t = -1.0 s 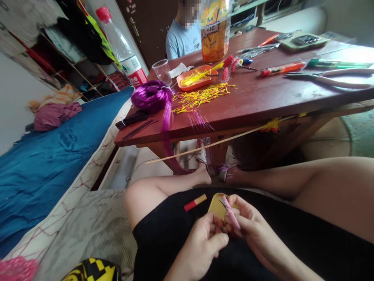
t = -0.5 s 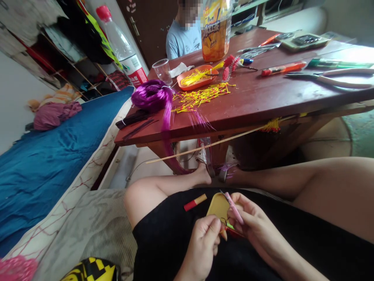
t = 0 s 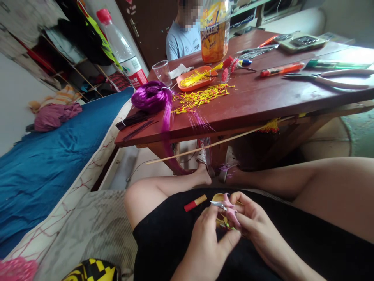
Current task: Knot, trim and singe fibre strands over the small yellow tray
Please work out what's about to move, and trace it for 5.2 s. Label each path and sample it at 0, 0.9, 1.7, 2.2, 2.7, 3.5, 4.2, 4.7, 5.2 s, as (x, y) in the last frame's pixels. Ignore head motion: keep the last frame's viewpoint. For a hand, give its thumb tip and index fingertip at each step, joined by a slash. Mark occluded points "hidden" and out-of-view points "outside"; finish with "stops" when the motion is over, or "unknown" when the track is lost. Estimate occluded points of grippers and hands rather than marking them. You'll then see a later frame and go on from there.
small pink-handled scissors: hidden hidden (226, 217) (228, 214) (230, 213) (231, 214) (229, 207) stops
red lighter: (231, 230) (231, 230) (231, 230) (231, 230) (231, 230) (231, 230) (231, 230) (231, 224) (230, 218)
small knotted fibre bundle with yellow tip: (222, 222) (224, 218) (221, 214) (221, 213) (221, 213) (222, 213) (210, 212) (209, 214) (218, 219)
left hand: (226, 224)/(225, 210) (215, 211)/(218, 232) (214, 207)/(218, 223) (214, 206)/(218, 221) (215, 206)/(217, 219) (217, 206)/(217, 218) (201, 203)/(203, 213) (201, 204)/(205, 214) (208, 207)/(213, 224)
right hand: (220, 207)/(227, 208) (226, 209)/(228, 210) (222, 233)/(211, 223) (222, 232)/(212, 220) (218, 230)/(211, 229) (219, 221)/(217, 238) (228, 211)/(228, 203) (212, 232)/(212, 228) (220, 202)/(219, 219)

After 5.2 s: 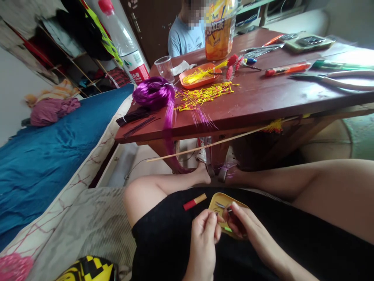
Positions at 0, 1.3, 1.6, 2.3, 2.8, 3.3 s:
small knotted fibre bundle with yellow tip: (219, 218) (225, 233) stops
left hand: (209, 206)/(213, 223) (217, 214)/(218, 234) stops
right hand: (222, 201)/(220, 218) (224, 205)/(228, 223) (225, 205)/(225, 222) (226, 208)/(223, 221) (230, 208)/(220, 219) (228, 208)/(220, 218)

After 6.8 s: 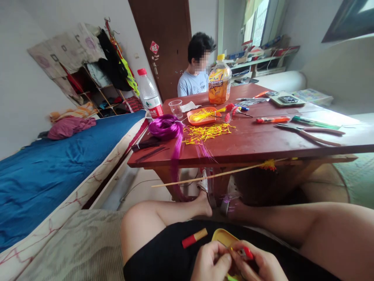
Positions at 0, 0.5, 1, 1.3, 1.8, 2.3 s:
small pink-handled scissors: (231, 246) (231, 246) (231, 246) (231, 246) (231, 246) (241, 246)
red lighter: hidden (239, 257) (242, 248) (263, 237) (266, 238) (258, 242)
small knotted fibre bundle with yellow tip: (230, 251) (225, 257) (223, 252) (208, 235) hidden hidden
left hand: (226, 251)/(223, 258) (215, 254)/(219, 262) (211, 232)/(211, 244) (206, 239)/(207, 242) (234, 264)/(240, 273) (240, 273)/(241, 273)

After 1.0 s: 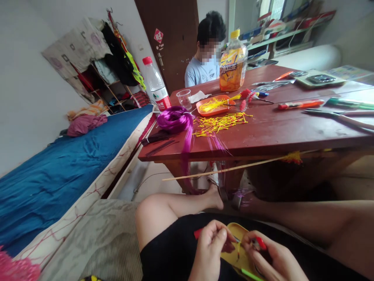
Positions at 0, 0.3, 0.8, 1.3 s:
small pink-handled scissors: (241, 243) (241, 243) (241, 243) (264, 246)
red lighter: (259, 244) (283, 234) (286, 235) (278, 239)
small knotted fibre bundle with yellow tip: (238, 247) (220, 228) hidden hidden
left hand: (224, 227)/(224, 238) (219, 232)/(219, 235) (248, 257)/(255, 267) (256, 268)/(257, 269)
right hand: (234, 247)/(238, 254) (255, 231)/(257, 237) (259, 231)/(263, 239) (249, 233)/(249, 242)

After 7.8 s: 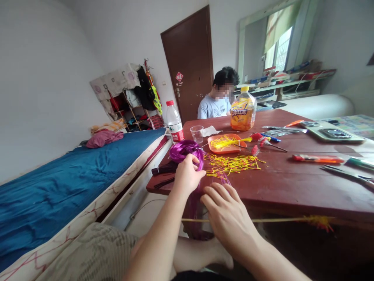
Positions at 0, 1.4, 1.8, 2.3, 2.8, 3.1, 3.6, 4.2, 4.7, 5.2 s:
left hand: (197, 171)/(194, 163) (190, 222)/(195, 221) (183, 225)/(191, 233) (189, 188)/(193, 193) (188, 177)/(189, 162) (195, 176)/(193, 162) (201, 171)/(192, 161) (191, 180)/(191, 165) (184, 186)/(194, 176) (180, 210)/(189, 204)
right hand: (204, 202)/(198, 205) (216, 253)/(200, 249) (214, 247)/(199, 242) (213, 246)/(197, 236) (209, 179)/(203, 182) (206, 181)/(197, 174) (201, 161)/(203, 164) (200, 163)/(203, 160) (202, 168)/(199, 166) (203, 200)/(192, 191)

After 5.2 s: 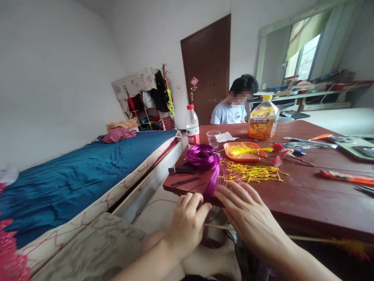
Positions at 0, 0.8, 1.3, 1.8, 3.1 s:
left hand: (196, 209)/(205, 205) (208, 201)/(214, 189) (202, 207)/(209, 190) (206, 210)/(213, 192) (201, 213)/(206, 192)
right hand: (221, 203)/(209, 193) (234, 205)/(225, 193) (239, 201)/(230, 190) (239, 199)/(230, 188) (227, 202)/(217, 192)

